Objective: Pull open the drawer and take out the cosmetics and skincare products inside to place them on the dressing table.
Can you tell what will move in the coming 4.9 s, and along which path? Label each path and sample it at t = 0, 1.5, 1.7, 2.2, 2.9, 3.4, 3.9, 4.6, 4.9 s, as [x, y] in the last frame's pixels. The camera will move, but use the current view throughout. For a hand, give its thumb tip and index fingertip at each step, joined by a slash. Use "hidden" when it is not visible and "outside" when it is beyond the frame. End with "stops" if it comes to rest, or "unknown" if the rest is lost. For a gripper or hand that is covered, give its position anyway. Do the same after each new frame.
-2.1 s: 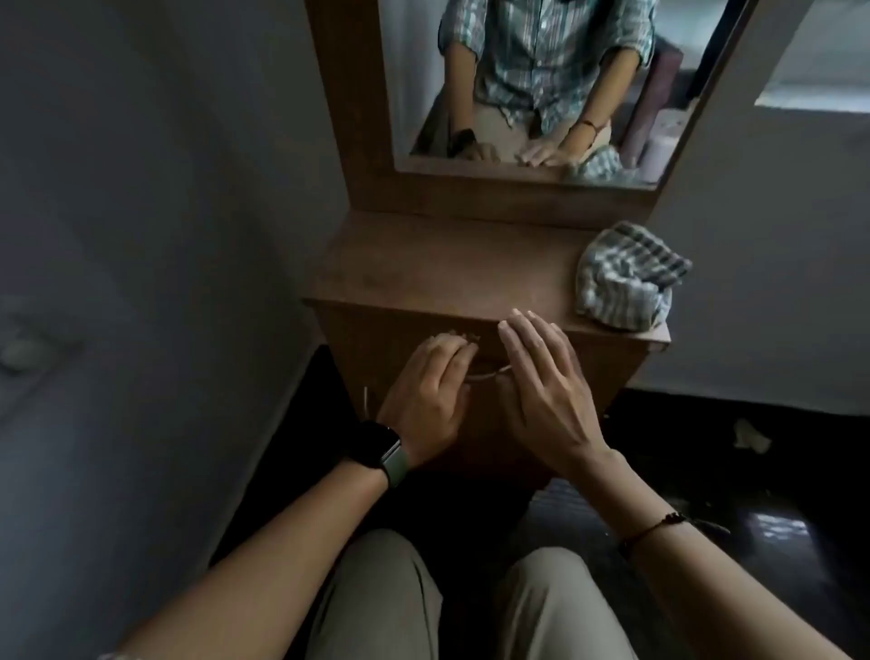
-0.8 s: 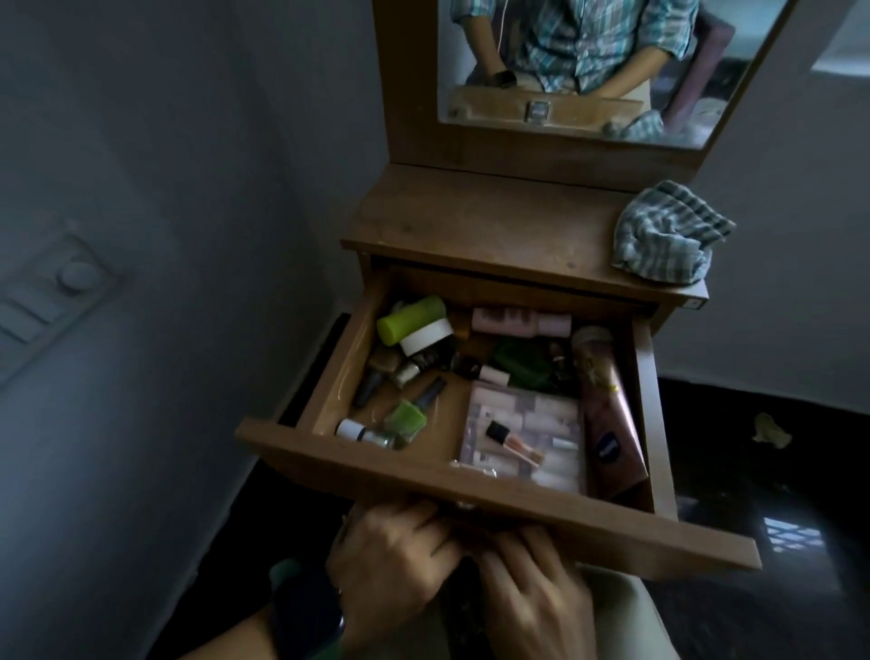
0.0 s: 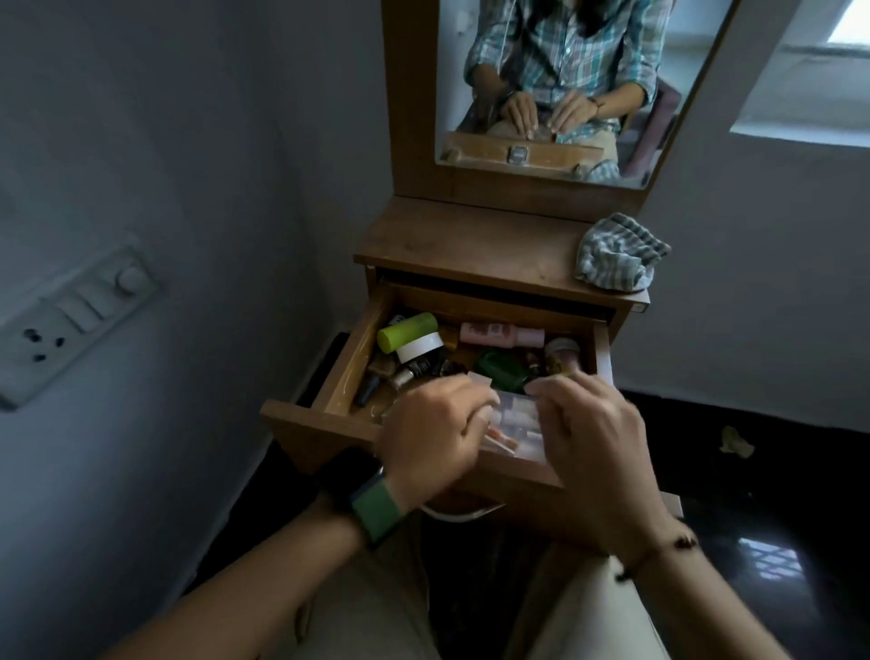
pink Vaseline tube: [567, 367] [542, 241] [548, 237] [551, 246] [562, 241] stops
peach nail polish with black cap: [500, 438] [387, 208] [417, 218] [513, 197] stops
round white jar: [420, 348] [420, 348] [420, 348] [420, 348] [426, 340] [430, 334] [432, 338] [449, 346] [446, 338]
lime green bottle: [406, 332] [406, 332] [406, 332] [406, 332] [417, 324] [424, 318] [427, 323] [440, 320] [440, 307]
slim pink bottle: [502, 335] [502, 335] [502, 335] [502, 335] [502, 335] [481, 324] [464, 320] [459, 313] [465, 304]
small dark bottle with silver cap: [533, 363] hidden hidden hidden hidden hidden hidden hidden [508, 376]
left hand: [491, 404]/[496, 410] [391, 209]/[377, 177] [413, 225]/[406, 209] [514, 209]/[507, 206] [443, 301]/[449, 297] [442, 353]/[415, 313] [448, 342]/[409, 309] [472, 340]/[449, 332] [470, 333]/[469, 313]
right hand: [547, 393]/[531, 400] [539, 242]/[556, 204] [546, 243]/[546, 230] [547, 234]/[561, 213] [528, 392]/[533, 358] [481, 361]/[499, 305] [466, 351]/[475, 310] [473, 350]/[465, 333] [475, 345]/[463, 319]

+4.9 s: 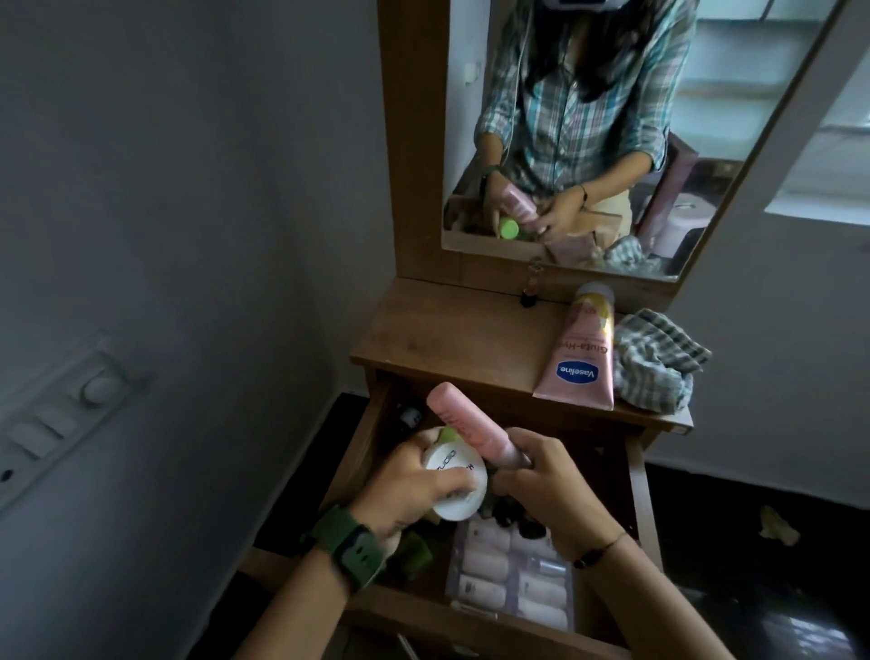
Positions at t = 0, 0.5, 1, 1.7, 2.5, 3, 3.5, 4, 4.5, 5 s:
round white jar: [454, 480] [461, 312] [490, 301] [439, 291] [435, 306] stops
lime green bottle: [447, 438] [453, 351] [481, 334] [468, 298] stops
slim pink bottle: [476, 425] [490, 278] [508, 270] [500, 257] [496, 315] stops
dark green bottle: hidden [498, 339] hidden hidden [522, 314] stops
small dark bottle with silver cap: [527, 520] [517, 358] hidden hidden [545, 339] stops
bunch of small nail polish bottles: [457, 477] [457, 477] [457, 477] [457, 477] [457, 477] [457, 477] [457, 477] [442, 459] [435, 449] [448, 450]
left hand: [482, 481]/[481, 443] [482, 302]/[472, 308] [503, 284]/[488, 294] [423, 271]/[429, 285] [429, 291]/[397, 289] [415, 317]/[402, 301] [443, 522]/[426, 451] [444, 486]/[422, 431] [428, 456]/[419, 420] [441, 458]/[447, 410]
right hand: [489, 481]/[474, 448] [502, 305]/[495, 302] [519, 305]/[524, 299] [497, 301]/[521, 250] [475, 338]/[502, 274] [502, 341]/[511, 284] [484, 490]/[505, 445] [456, 495]/[436, 402] [453, 489]/[424, 404] [458, 477]/[435, 403]

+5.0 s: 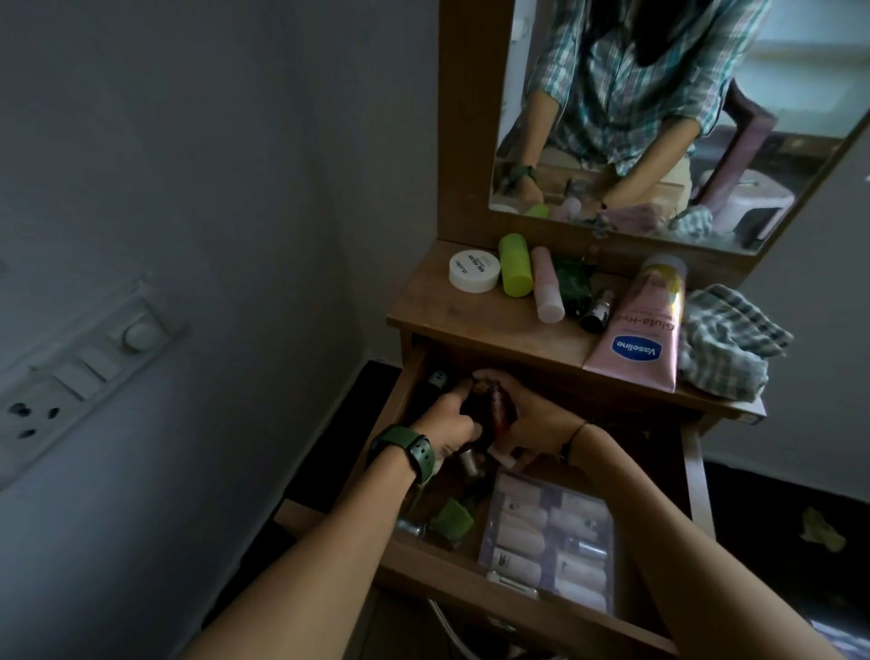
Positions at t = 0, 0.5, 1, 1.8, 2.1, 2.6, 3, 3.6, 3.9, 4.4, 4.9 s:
bunch of small nail polish bottles: [485, 422] [485, 422] [489, 385] [479, 308] [482, 300] [486, 299] [484, 300] [493, 309] stops
left hand: [476, 430]/[484, 382] [474, 420]/[488, 396] [475, 373]/[504, 351] [447, 287]/[461, 289] [442, 274]/[451, 269] [433, 271]/[431, 258] [423, 266]/[422, 258] [385, 372]/[399, 347] [431, 306]/[423, 274] [448, 312]/[431, 268] [435, 315]/[442, 268]
right hand: [493, 450]/[472, 374] [488, 441]/[465, 386] [488, 401]/[470, 338] [511, 313]/[499, 301] [516, 308]/[505, 294] [509, 308]/[501, 272] [529, 332]/[516, 292] [454, 396]/[431, 362] [445, 398]/[430, 368] [448, 409]/[422, 381] [451, 412]/[428, 397]

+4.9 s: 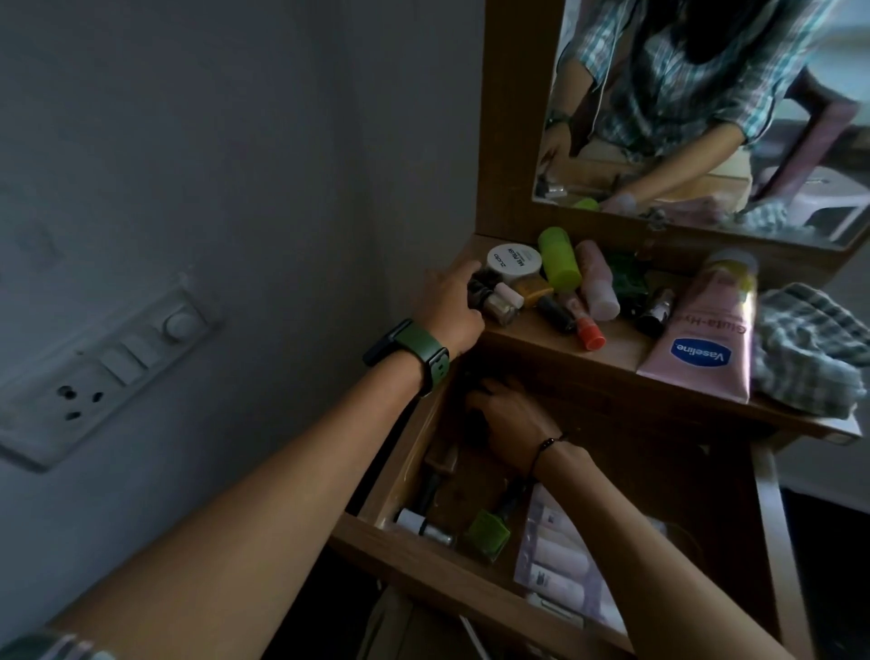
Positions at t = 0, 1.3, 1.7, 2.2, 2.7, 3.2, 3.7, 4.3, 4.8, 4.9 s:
green nail polish with black cap: [492, 528] [494, 543] [522, 503] [603, 242] [611, 237] [617, 248] stops
brown nail polish with long black cap: [435, 472] hidden [486, 453] [515, 215] [534, 229] hidden hidden [524, 246] stops
small dark bottle with pale label: hidden [512, 473] [546, 446] [648, 212] hidden hidden hidden [657, 268] stops
clear bottle with white and black cap: [424, 527] [424, 527] [424, 527] [424, 527] [424, 527] [424, 527] [424, 527] [424, 527] [495, 454] [509, 439]
left hand: [473, 311]/[480, 262] [500, 488]/[490, 458] [503, 446]/[510, 430] [529, 218]/[514, 203] [541, 229]/[525, 219] [545, 232]/[516, 217] [524, 215]/[498, 213] [493, 402]/[504, 394] [464, 522]/[455, 520] [465, 521]/[456, 524]
right hand: [486, 415]/[462, 398] [517, 510]/[505, 494] [552, 492]/[531, 477] [631, 232]/[630, 245] [611, 239]/[626, 241] [623, 261]/[635, 234] [658, 252]/[652, 242] [534, 436]/[518, 429] [476, 538]/[467, 539] [465, 535]/[459, 532]

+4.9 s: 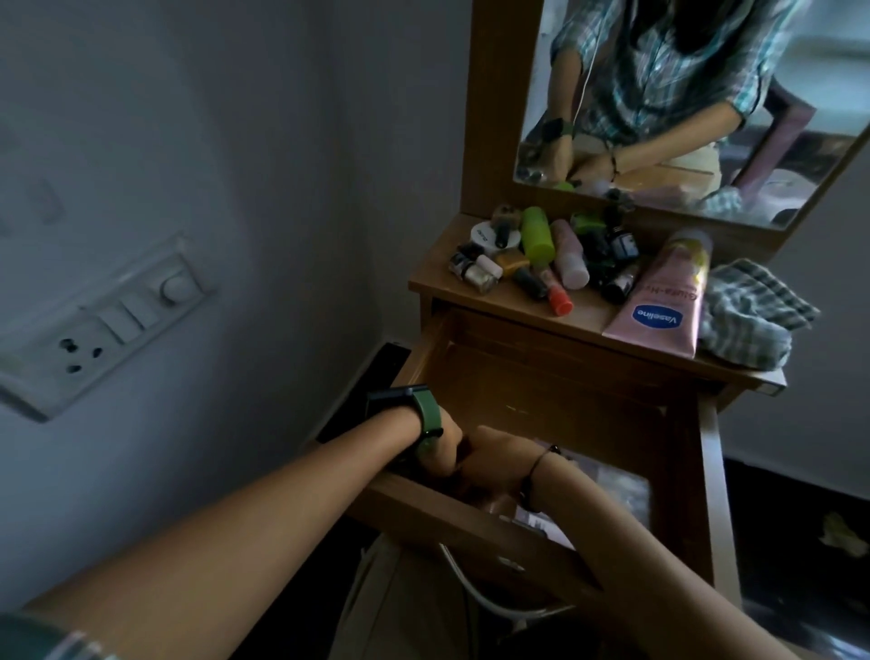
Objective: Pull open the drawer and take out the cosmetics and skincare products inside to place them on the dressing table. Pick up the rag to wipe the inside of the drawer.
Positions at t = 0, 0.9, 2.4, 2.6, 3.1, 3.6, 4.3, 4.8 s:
clear bottle with white and black cap: [485, 396] [604, 273] [606, 281] stops
clear plastic box with pale pink contents: [586, 499] [586, 499] [583, 410] [555, 270] [544, 221] stops
left hand: [446, 468]/[437, 472] [583, 267]/[588, 255] [550, 370]/[548, 372] [513, 252]/[521, 243] [508, 209]/[508, 221] [515, 211]/[496, 203] [507, 414]/[512, 381] [469, 425]/[477, 408]
right hand: [446, 478]/[440, 479] [579, 286]/[609, 270] [637, 432]/[642, 395] [605, 286]/[614, 249] [576, 219]/[585, 222] [568, 211]/[583, 211] [580, 448]/[564, 439] [745, 385]/[755, 334]

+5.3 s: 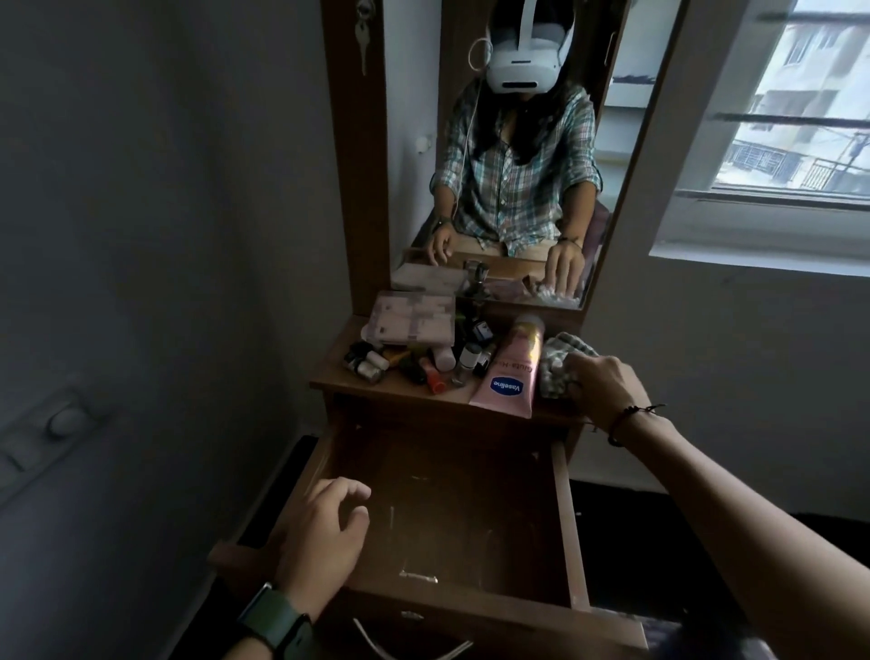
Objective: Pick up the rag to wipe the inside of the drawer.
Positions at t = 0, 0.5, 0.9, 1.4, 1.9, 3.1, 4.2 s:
checked rag: [564, 365] [566, 351] [443, 434] [435, 482] [415, 458] [478, 476] [382, 541]
left hand: [365, 498]/[376, 488] [462, 443]/[470, 434] [449, 429]/[444, 435] [370, 488]/[359, 446] [368, 496]/[362, 443] [352, 510]/[357, 451] [345, 517]/[356, 450]
right hand: [578, 375]/[571, 363] [583, 358]/[583, 336] [443, 488]/[446, 440] [437, 511]/[433, 467] [380, 478]/[390, 439] [451, 473]/[454, 439] [347, 538]/[346, 506]

